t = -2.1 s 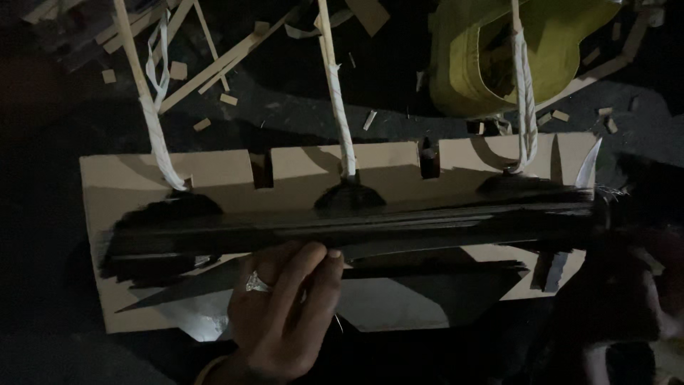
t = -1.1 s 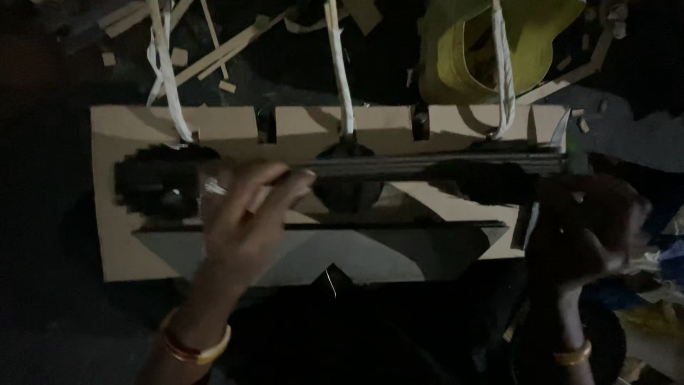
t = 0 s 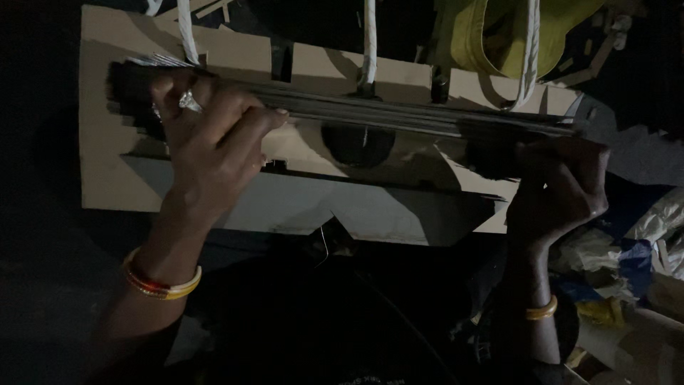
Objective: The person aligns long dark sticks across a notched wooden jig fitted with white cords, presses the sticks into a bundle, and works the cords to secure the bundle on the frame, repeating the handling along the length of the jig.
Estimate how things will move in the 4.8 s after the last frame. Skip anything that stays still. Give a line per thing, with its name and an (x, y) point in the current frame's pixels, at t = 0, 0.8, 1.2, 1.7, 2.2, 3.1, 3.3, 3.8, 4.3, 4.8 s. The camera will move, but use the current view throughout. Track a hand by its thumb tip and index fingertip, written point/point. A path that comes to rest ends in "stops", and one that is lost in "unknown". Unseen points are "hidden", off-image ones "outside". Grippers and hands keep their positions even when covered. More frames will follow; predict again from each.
notched gray steel sheet: (331, 196) (331, 196) (328, 200) (325, 200) (306, 179) (295, 102) (318, 106) (330, 110) (330, 109) (352, 114)
left hand: (271, 108)/(279, 115) (275, 126)/(274, 121) (320, 239)/(314, 168) (321, 238)/(319, 173) (194, 178)/(203, 150) (110, 87)/(108, 94) (124, 110)/(113, 110) (134, 132)/(137, 117) (155, 108)/(156, 99) (335, 147)/(330, 120)
right hand: (524, 146)/(525, 157) (518, 152)/(519, 158) (355, 236)/(380, 190) (360, 231)/(384, 186) (408, 207)/(426, 179) (421, 149)/(431, 136) (432, 136)/(441, 131) (425, 137)/(434, 141) (438, 136)/(434, 132) (452, 143)/(453, 142)

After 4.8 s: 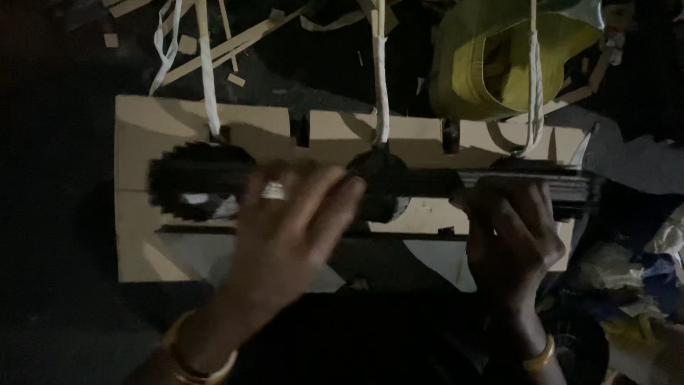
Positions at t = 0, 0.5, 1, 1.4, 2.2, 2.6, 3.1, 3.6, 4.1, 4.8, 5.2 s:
narrow metal blade tool: (547, 241) (547, 241) (547, 241) (547, 241) (483, 233) (462, 231) (472, 220) (442, 230) (466, 239) (468, 229) (449, 235)
notched gray steel sheet: (374, 190) (384, 191) (390, 187) (392, 190) (412, 191) (415, 192) (411, 192) (407, 189) (395, 192) (393, 190) (391, 189)
left hand: (354, 207)/(349, 185) (380, 200)/(367, 203) (369, 191)/(364, 195) (366, 180)/(360, 189) (356, 184)/(344, 196) (353, 189)/(342, 194) (358, 189)/(344, 198) (363, 188)/(351, 195) (368, 186)/(357, 191) (373, 186)/(360, 191) (367, 178)/(361, 187)
right hand: (467, 195)/(468, 195) (461, 207)/(467, 211) (457, 198)/(464, 208) (603, 221)/(621, 209) (582, 277)/(593, 274) (515, 261)/(518, 244) (523, 248)/(513, 229) (500, 282)/(488, 247) (517, 272)/(506, 241) (529, 263)/(514, 236) (523, 264)/(509, 240)

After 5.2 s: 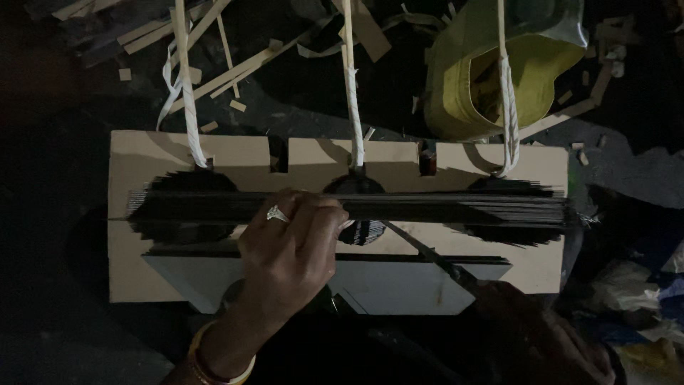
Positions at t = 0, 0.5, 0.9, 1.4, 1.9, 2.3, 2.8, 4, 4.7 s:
narrow metal blade tool: (433, 257) (446, 236) (449, 229) (453, 232) (486, 234) (483, 241) (471, 240) (514, 256) (538, 256)
left hand: (339, 203)/(332, 212) (341, 206)/(334, 211) (346, 209)/(337, 211) (343, 204)/(340, 207) (349, 207)/(337, 214) (344, 207)/(331, 212) (345, 209)/(333, 212) (346, 208)/(339, 206) (201, 205)/(204, 199)
right hand: (507, 287)/(492, 262) (504, 263)/(485, 244) (506, 258)/(494, 241) (514, 257)/(499, 238) (556, 262)/(548, 248) (555, 262)/(542, 254) (534, 256)/(520, 244) (572, 278)/(567, 263) (589, 254)/(592, 240)

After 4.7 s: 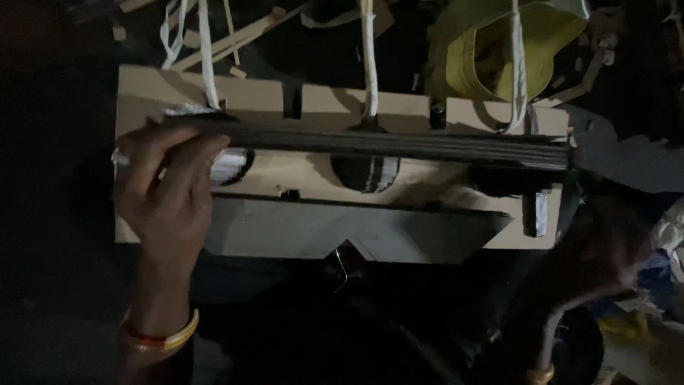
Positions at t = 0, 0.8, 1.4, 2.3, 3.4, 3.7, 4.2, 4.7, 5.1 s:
notched gray steel sheet: (361, 151) (355, 148) (359, 132) (355, 152) hidden hidden hidden hidden hidden
notched gray steel sheet: (347, 222) (347, 222) (347, 222) (347, 222) (334, 230) (349, 230) (393, 167) (388, 171) (373, 166)
left hand: (216, 141)/(222, 134) (246, 150)/(247, 148) (285, 155)/(275, 154) (260, 156)/(253, 152) (319, 264)/(322, 233) (310, 247)/(325, 226) (378, 177)/(407, 156) (387, 181)/(393, 162) (367, 167)/(369, 156)
right hand: (584, 212)/(588, 198) (466, 158)/(474, 170) (453, 141)/(457, 145) (475, 176)/(481, 170) (381, 270)/(400, 243) (502, 251)/(494, 241) (597, 172)/(586, 173) (600, 180)/(608, 178) (600, 202)/(597, 194)

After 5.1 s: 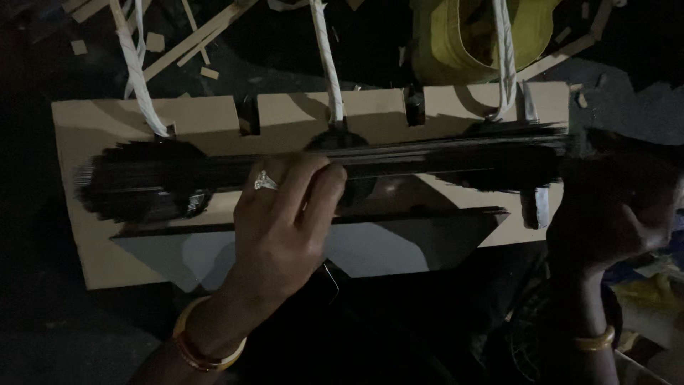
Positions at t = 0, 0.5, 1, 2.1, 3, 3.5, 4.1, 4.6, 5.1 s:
notched gray steel sheet: (347, 171) (335, 166) (326, 158) (331, 154) hidden hidden hidden hidden hidden
notched gray steel sheet: (331, 241) (331, 241) (331, 241) (332, 231) (333, 232) (334, 231) (335, 226) (332, 219) (328, 215)
left hand: (336, 179)/(334, 168) (253, 173)/(257, 166) (237, 172)/(241, 177) (322, 275)/(302, 209) (333, 280)/(307, 211) (338, 271)/(305, 214) (330, 271)/(306, 205) (295, 262)/(296, 196) (313, 255)/(294, 193)
right hand: (610, 181)/(606, 172) (605, 188)/(601, 168) (543, 156)/(552, 159) (360, 262)/(364, 217) (346, 264)/(366, 221) (347, 263)/(360, 211) (346, 261)/(364, 210) (347, 244)/(351, 196) (354, 246)/(354, 196)

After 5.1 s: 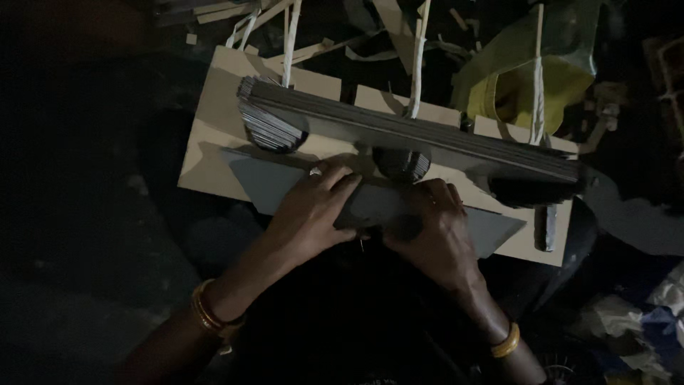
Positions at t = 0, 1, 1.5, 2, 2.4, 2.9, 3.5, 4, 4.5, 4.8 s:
notched gray steel sheet: (374, 203) (390, 184) (379, 152) (380, 142) (390, 149) (393, 145) (394, 146) (396, 129) (401, 137) (399, 146)
left hand: (350, 236)/(352, 178) (256, 157)/(265, 140) (230, 96)/(228, 89) (228, 112)/(228, 99) (275, 127)/(269, 115) (285, 128)/(281, 118) (294, 131)/(300, 128) (334, 134)/(325, 132) (307, 137)/(312, 130) (349, 235)/(363, 178)
right hand: (391, 234)/(403, 189) (443, 213)/(463, 193) (435, 190)/(448, 176) (450, 164)/(464, 160) (446, 169)/(459, 166) (454, 161)/(455, 157) (471, 166)/(464, 161) (475, 151)/(473, 139) (469, 158)/(472, 142) (402, 233)/(417, 194)

